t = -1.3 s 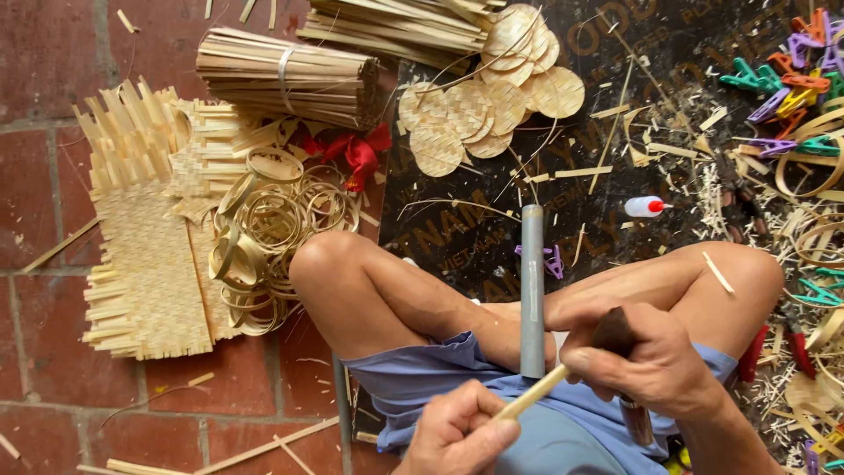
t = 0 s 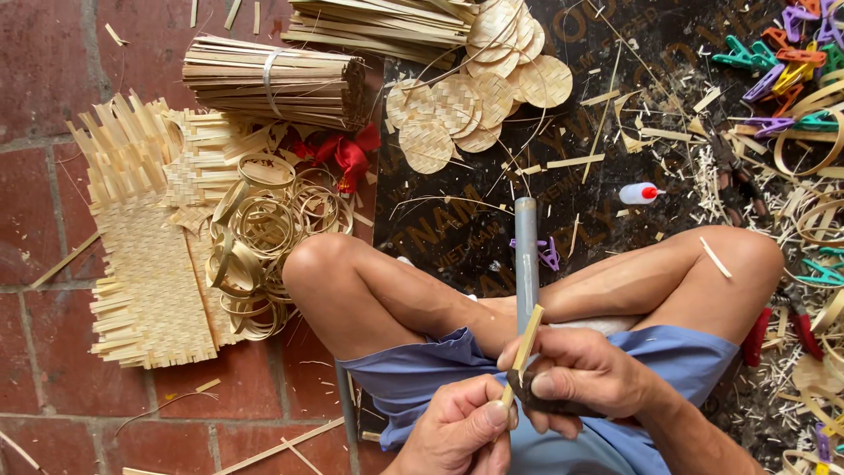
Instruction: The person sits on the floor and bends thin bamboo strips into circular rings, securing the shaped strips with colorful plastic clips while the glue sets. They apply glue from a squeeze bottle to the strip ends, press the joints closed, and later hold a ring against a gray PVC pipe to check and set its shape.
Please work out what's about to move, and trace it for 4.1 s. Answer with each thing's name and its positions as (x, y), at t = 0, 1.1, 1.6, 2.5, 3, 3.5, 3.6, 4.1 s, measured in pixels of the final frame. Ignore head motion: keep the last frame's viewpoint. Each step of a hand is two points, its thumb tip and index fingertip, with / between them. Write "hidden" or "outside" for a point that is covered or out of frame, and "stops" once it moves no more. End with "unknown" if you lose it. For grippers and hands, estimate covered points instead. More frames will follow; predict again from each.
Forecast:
short thin bamboo strip: (521, 358) (525, 358) (534, 425) (494, 318) (566, 331) (580, 319) (581, 312) (523, 263)
gray PVC pipe: (526, 281) (526, 281) (526, 281) (526, 281) (526, 281) (525, 291) (518, 280) (509, 264)
dark-bladed knife with reddish-brown handle: (561, 398) (566, 429) (712, 376) hidden hidden hidden hidden hidden
left hand: (502, 406)/(507, 422) (491, 394)/(503, 425) (496, 440)/(491, 470) (491, 338)/(505, 345) (546, 348)/(554, 365) (528, 273)/(515, 248) (509, 271)/(516, 252) (504, 264)/(508, 236)
right hand: (551, 381)/(511, 369) (540, 396)/(501, 373) (703, 296)/(662, 279) (749, 358)/(754, 354) (596, 338)/(585, 322) (581, 321)/(577, 307) (583, 317)/(582, 294) (523, 277)/(531, 258)

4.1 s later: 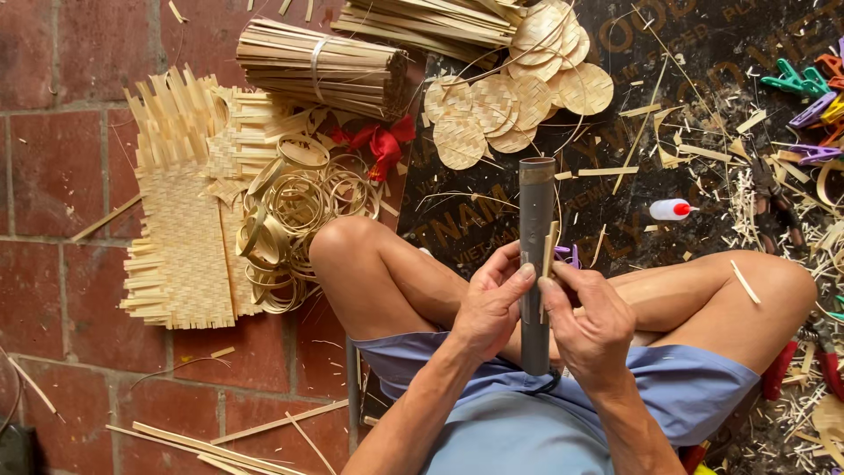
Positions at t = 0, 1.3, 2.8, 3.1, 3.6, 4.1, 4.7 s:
short thin bamboo strip: (547, 269) (529, 273) (558, 335) (555, 342) (555, 347) (530, 337) (516, 325)
gray PVC pipe: (535, 267) (529, 279) (548, 336) (548, 335) (558, 343) (546, 342) (533, 334)
left hand: (528, 268)/(535, 241) (523, 258)/(541, 256) (558, 332)/(572, 297) (568, 350)/(568, 288) (561, 353)/(554, 282) (527, 330)/(551, 284) (508, 314)/(557, 296)
right hand: (546, 282)/(557, 264) (570, 289)/(568, 274) (581, 298)/(574, 280) (586, 295)/(592, 268) (560, 322)/(574, 271) (563, 303)/(562, 272) (551, 311)/(562, 253)

